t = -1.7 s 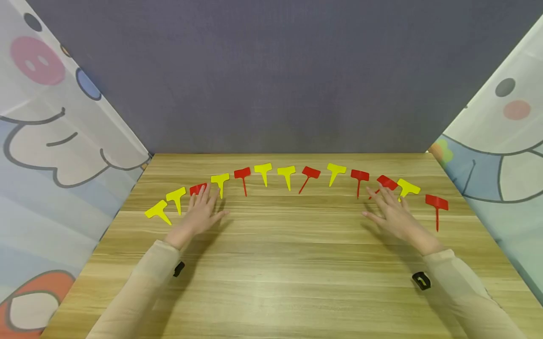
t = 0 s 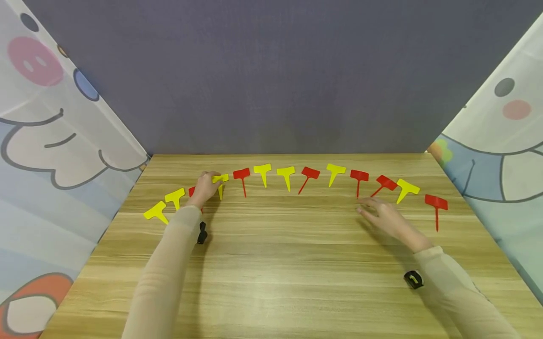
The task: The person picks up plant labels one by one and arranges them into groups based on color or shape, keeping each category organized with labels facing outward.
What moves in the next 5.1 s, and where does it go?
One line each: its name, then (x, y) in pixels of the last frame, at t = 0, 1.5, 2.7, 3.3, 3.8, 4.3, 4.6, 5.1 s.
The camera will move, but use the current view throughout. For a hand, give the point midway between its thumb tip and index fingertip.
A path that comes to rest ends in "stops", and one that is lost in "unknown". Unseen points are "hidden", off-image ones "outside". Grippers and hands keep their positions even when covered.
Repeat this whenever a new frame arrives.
yellow T-shaped plant label: (221, 182) (221, 183) (231, 188) (242, 193) (251, 198) (257, 201) (260, 202) (265, 204)
left hand: (217, 179) (217, 182) (227, 183) (238, 189) (248, 195) (254, 197) (258, 198) (263, 200)
right hand: (362, 207) (363, 207) (354, 203) (343, 199) (333, 198) (328, 198) stops

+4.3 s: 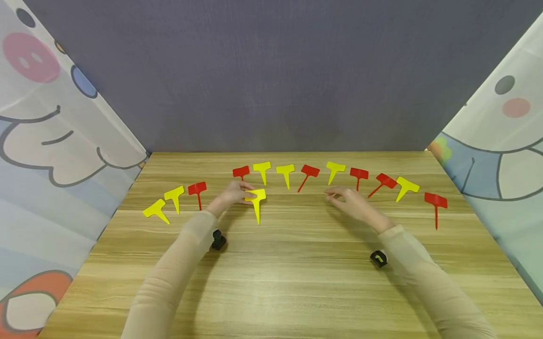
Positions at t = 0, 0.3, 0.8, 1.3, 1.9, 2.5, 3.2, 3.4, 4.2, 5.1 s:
yellow T-shaped plant label: (256, 199) (260, 200) (265, 202) stops
left hand: (254, 195) (257, 196) (263, 198) (264, 200) (264, 200) (264, 201) (264, 202) (265, 207) (268, 215) unknown
right hand: (327, 197) (326, 196) (325, 197) (323, 197) (323, 198) (323, 199) (322, 198) (321, 197) (311, 189) (294, 174)

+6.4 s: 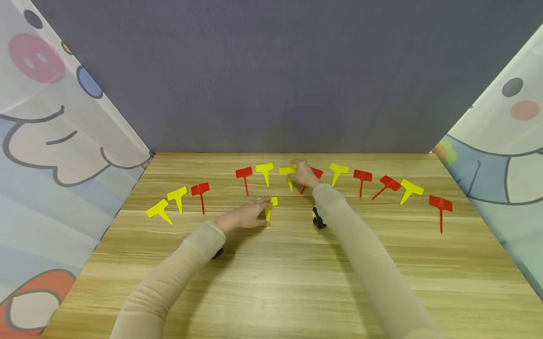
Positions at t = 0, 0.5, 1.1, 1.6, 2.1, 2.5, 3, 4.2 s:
yellow T-shaped plant label: (288, 174) (289, 174) (289, 174) (289, 174) (290, 175) (290, 176) (292, 185) (295, 202)
right hand: (288, 169) (287, 171) (287, 173) (287, 173) (292, 172) (293, 171) (296, 180) (299, 198)

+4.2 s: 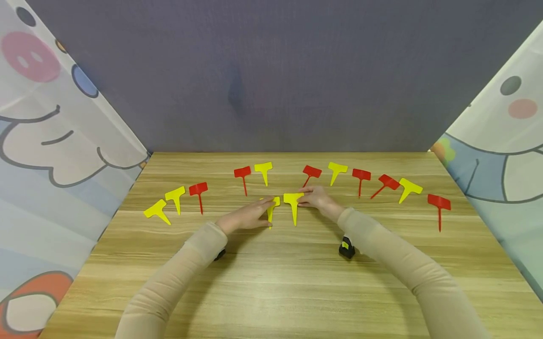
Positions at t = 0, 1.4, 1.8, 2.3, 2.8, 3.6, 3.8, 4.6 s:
right hand: (298, 198) (295, 201) (295, 201) (296, 201) (295, 193) (280, 180) (276, 176) (267, 170)

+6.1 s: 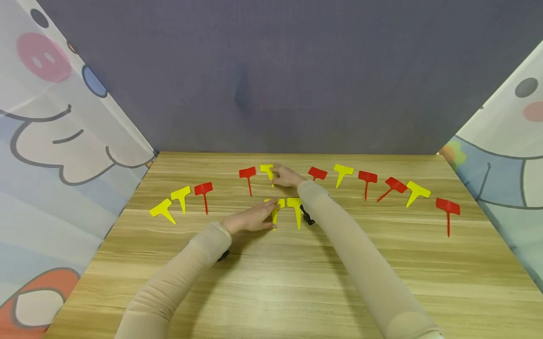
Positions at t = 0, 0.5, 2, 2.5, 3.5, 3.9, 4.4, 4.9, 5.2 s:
yellow T-shaped plant label: (269, 171) (272, 171) (275, 171) (278, 168) (293, 171) (300, 176) (310, 184) (316, 192) (318, 196)
right hand: (268, 175) (271, 174) (275, 168) (278, 164) (294, 164) (303, 170) (316, 178) (323, 186) (325, 190)

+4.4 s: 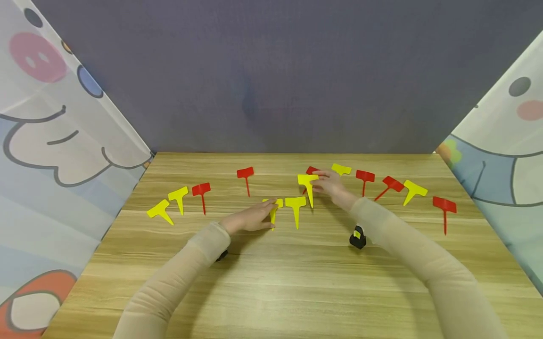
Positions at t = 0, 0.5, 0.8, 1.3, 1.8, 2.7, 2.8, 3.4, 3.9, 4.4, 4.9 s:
yellow T-shaped plant label: (308, 184) (314, 191) (317, 195) (318, 201) stops
right hand: (314, 178) (321, 185) (323, 189) (324, 195) (325, 197) (323, 200) (323, 200) (324, 202) (325, 200) (332, 193) (341, 183)

